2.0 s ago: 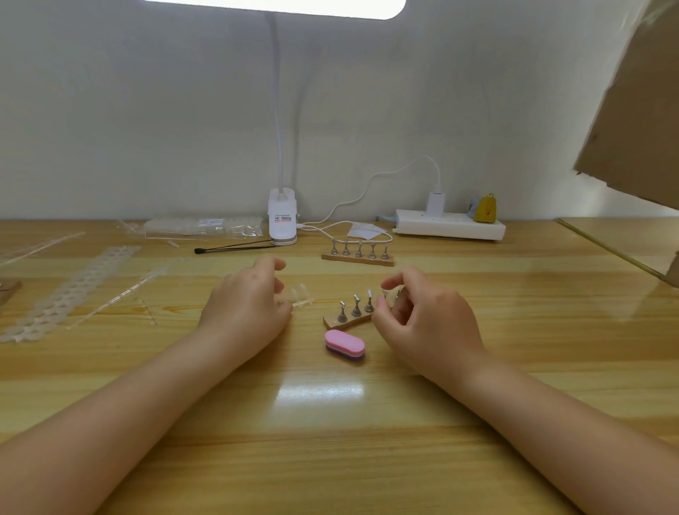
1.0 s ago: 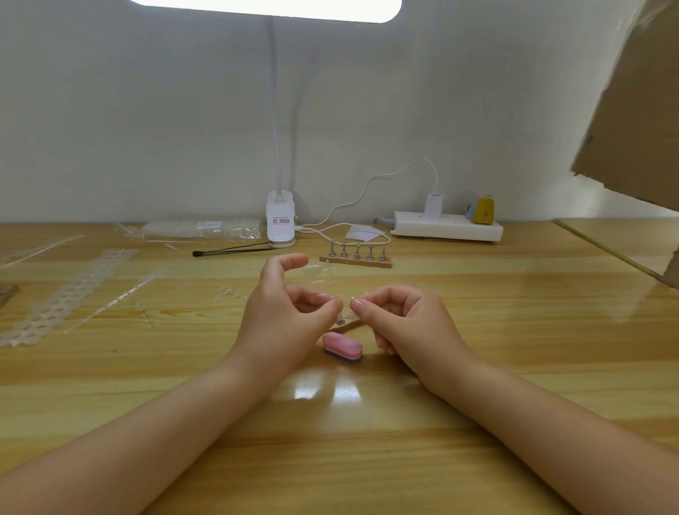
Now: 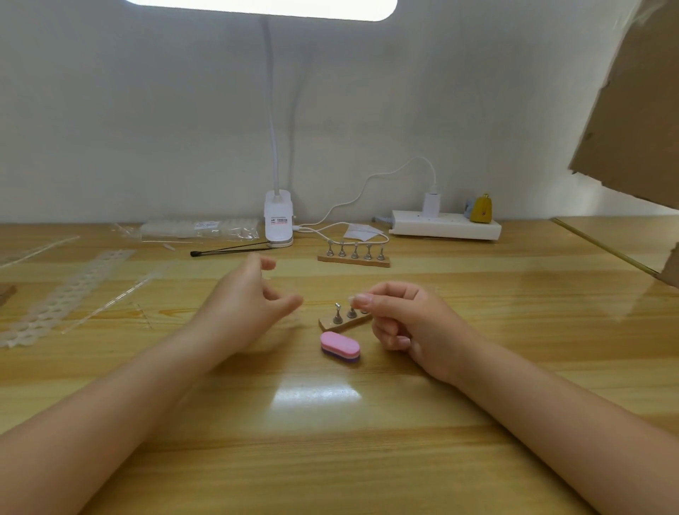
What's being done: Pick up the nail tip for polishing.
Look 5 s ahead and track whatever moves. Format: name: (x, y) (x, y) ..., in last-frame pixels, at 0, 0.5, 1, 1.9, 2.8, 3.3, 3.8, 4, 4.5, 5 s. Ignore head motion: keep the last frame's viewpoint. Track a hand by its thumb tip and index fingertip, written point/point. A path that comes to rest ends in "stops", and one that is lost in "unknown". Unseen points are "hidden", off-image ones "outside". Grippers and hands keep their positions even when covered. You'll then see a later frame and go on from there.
pink and purple nail buffer: (341, 346) (341, 345) (322, 311) (352, 294) (332, 288) (359, 300) (333, 288) (330, 288) (327, 285) (342, 298)
clear artificial nail tip: (351, 298) (370, 278) (364, 280) hidden (361, 294) (362, 294) (364, 293) (363, 295) (349, 299) (352, 298)
left hand: (302, 294)/(277, 260) (354, 336)/(362, 264) (332, 314)/(331, 272) (350, 299)/(355, 270) (332, 292)/(340, 268) (354, 304)/(361, 283) (334, 295)/(331, 267) (333, 293)/(329, 266) (329, 290)/(322, 262) (344, 302)/(345, 276)
right hand: (356, 306)/(353, 311) (371, 280)/(374, 288) (366, 285)/(363, 289) (354, 300)/(350, 296) (357, 294)/(352, 300) (353, 298)/(347, 298) (363, 293)/(362, 301) (370, 284)/(366, 295) (349, 306)/(343, 300) (354, 301)/(343, 303)

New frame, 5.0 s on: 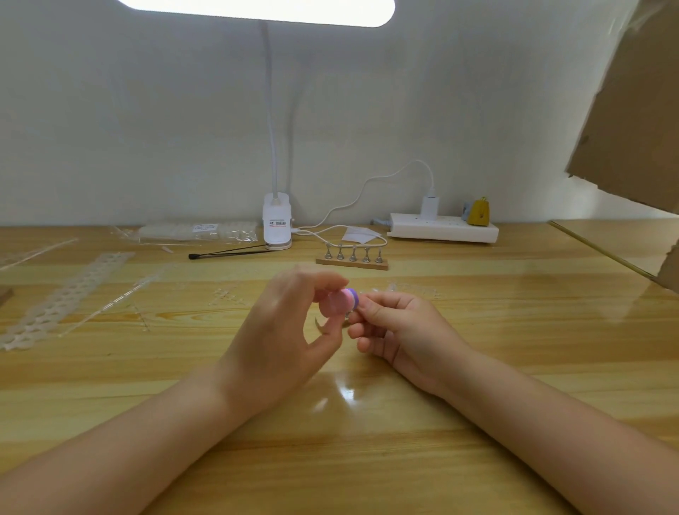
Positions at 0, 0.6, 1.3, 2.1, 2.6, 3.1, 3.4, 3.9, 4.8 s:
pink and purple nail buffer: (339, 302) (328, 290) (329, 292) (345, 298) (343, 289) (334, 300) (350, 302) (337, 298) (321, 289)
left hand: (341, 305)/(343, 279) (331, 295)/(330, 265) (330, 298)/(336, 264) (344, 306)/(350, 273) (343, 296)/(349, 264) (329, 304)/(344, 278) (340, 304)/(355, 279) (338, 298)/(346, 268) (324, 292)/(333, 264)
right hand: (352, 304)/(341, 306) (354, 303)/(349, 308) (354, 304)/(345, 308) (356, 305)/(349, 308) (356, 304)/(349, 306) (355, 303)/(353, 306) (353, 307)/(344, 307) (352, 309)/(349, 311) (358, 300)/(357, 307)

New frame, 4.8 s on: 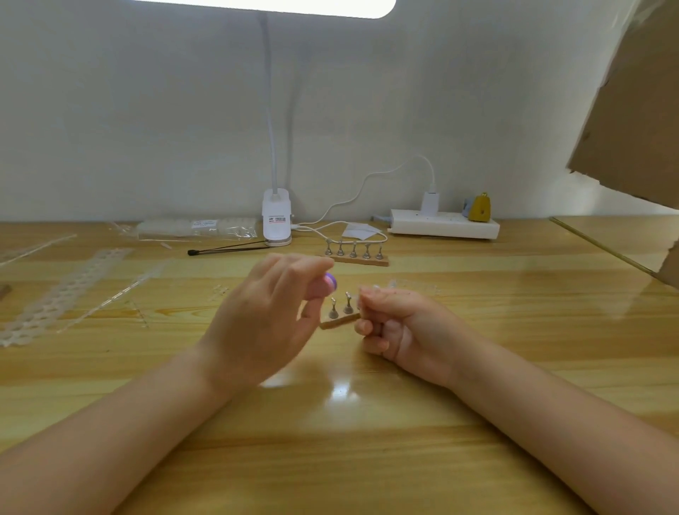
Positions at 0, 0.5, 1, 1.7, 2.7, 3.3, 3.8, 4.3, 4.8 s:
pink and purple nail buffer: (321, 285) (322, 288) (323, 290) (335, 290) (323, 286) (327, 292) (356, 296) (330, 291) (360, 303)
left hand: (324, 287)/(333, 260) (360, 315)/(381, 298) (328, 295)/(335, 260) (338, 295)/(341, 259) (329, 291)/(332, 260) (334, 297)/(338, 266) (354, 297)/(358, 273) (330, 294)/(340, 270) (354, 301)/(364, 278)
right hand: (359, 296)/(358, 303) (352, 310)/(356, 310) (360, 297)/(359, 304) (356, 298)/(352, 300) (359, 296)/(353, 301) (359, 296)/(353, 302) (355, 300)/(348, 303) (359, 296)/(355, 304) (354, 304)/(348, 306)

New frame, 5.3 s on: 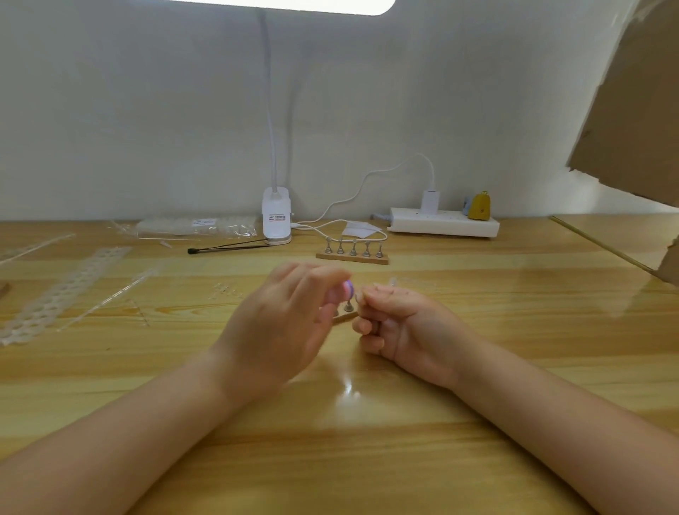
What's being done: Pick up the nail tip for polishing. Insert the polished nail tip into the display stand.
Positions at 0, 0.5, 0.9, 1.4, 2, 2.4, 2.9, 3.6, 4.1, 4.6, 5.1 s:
pink and purple nail buffer: (339, 291) (329, 305) (337, 331) (337, 331) (340, 324) (337, 286) (354, 298) (340, 290) (344, 342) stops
clear artificial nail tip: (360, 293) (363, 287) (352, 295) (341, 302) (360, 290) (358, 291) (358, 289) (359, 286) (364, 288) (335, 290) (326, 298)
left hand: (335, 297)/(348, 272) (331, 310)/(339, 268) (353, 308)/(336, 252) (354, 313)/(337, 255) (350, 322)/(347, 289) (343, 292)/(341, 255) (345, 301)/(363, 262) (332, 297)/(342, 268) (355, 321)/(340, 292) (341, 297)/(323, 284) (326, 302)/(319, 281)
right hand: (360, 297)/(356, 302) (361, 282)/(357, 295) (351, 297)/(351, 312) (343, 305)/(333, 317) (360, 296)/(357, 293) (356, 295)/(352, 294) (354, 296)/(352, 295) (357, 294)/(355, 296) (363, 281)/(359, 299) (361, 277)/(354, 299) (357, 298)/(359, 314)

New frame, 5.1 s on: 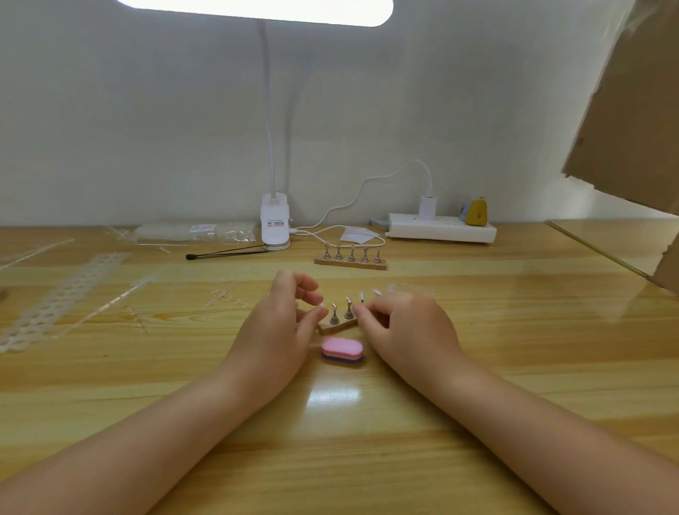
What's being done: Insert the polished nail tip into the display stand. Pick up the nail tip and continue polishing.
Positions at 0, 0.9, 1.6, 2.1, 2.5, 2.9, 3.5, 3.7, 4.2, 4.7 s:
clear artificial nail tip: (324, 304) (341, 301) (342, 304) (344, 307) stops
left hand: (324, 308)/(317, 287) (338, 310)/(332, 289) (345, 309)/(335, 289) (354, 316)/(336, 300) (347, 305)/(324, 290) (346, 312)/(327, 308) (294, 266)/(291, 269) (293, 268)/(293, 270) (297, 301)/(277, 279) (310, 303)/(299, 299)
right hand: (355, 304)/(357, 320) (354, 307)/(355, 306) (345, 313)/(344, 311) (349, 312)/(347, 307) (350, 311)/(351, 307) (352, 318)/(352, 316) (351, 305)/(356, 317) (352, 307)/(353, 319) (358, 311)/(363, 329) (357, 315)/(370, 342)

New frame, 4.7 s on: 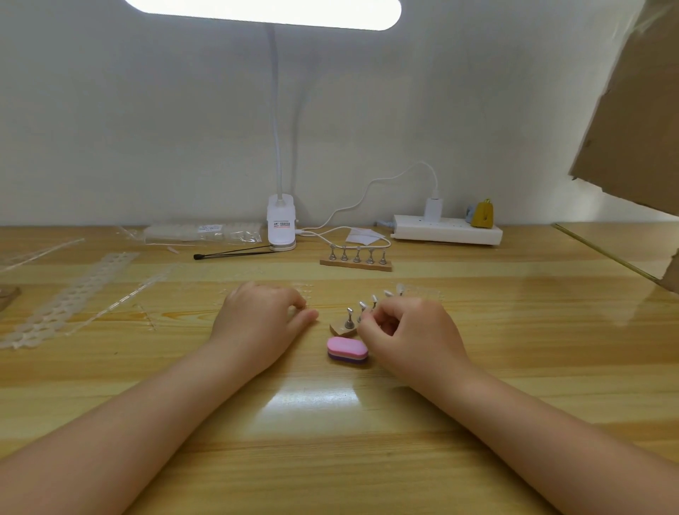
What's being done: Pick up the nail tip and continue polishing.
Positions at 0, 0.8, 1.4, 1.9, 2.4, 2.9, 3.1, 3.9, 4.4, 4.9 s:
pink and purple nail buffer: (347, 349) (347, 349) (347, 349) (347, 349) (347, 349) (342, 289) (342, 296) (357, 291) (334, 295) (360, 308)
clear plastic strip of nail tips: (300, 295) (339, 263) (333, 267) (329, 271) hidden hidden hidden hidden hidden hidden
clear artificial nail tip: hidden (346, 298) (352, 307) (353, 305) (363, 290) (365, 291) (362, 295) stops
left hand: (316, 304)/(305, 299) (339, 295)/(319, 253) (346, 311)/(357, 263) (339, 307)/(335, 273) (356, 322)/(352, 282) (353, 292)/(347, 263) (346, 300)/(342, 279) (354, 295)/(355, 271) (341, 295)/(327, 275) (362, 310)/(356, 289)
right hand: (363, 315)/(376, 342) (353, 306)/(350, 306) (350, 309)/(350, 315) (356, 306)/(346, 311) (366, 290)/(363, 299) (363, 295)/(363, 302) (360, 303)/(360, 307) (362, 303)/(357, 304) (364, 303)/(362, 306) (361, 308)/(359, 309)

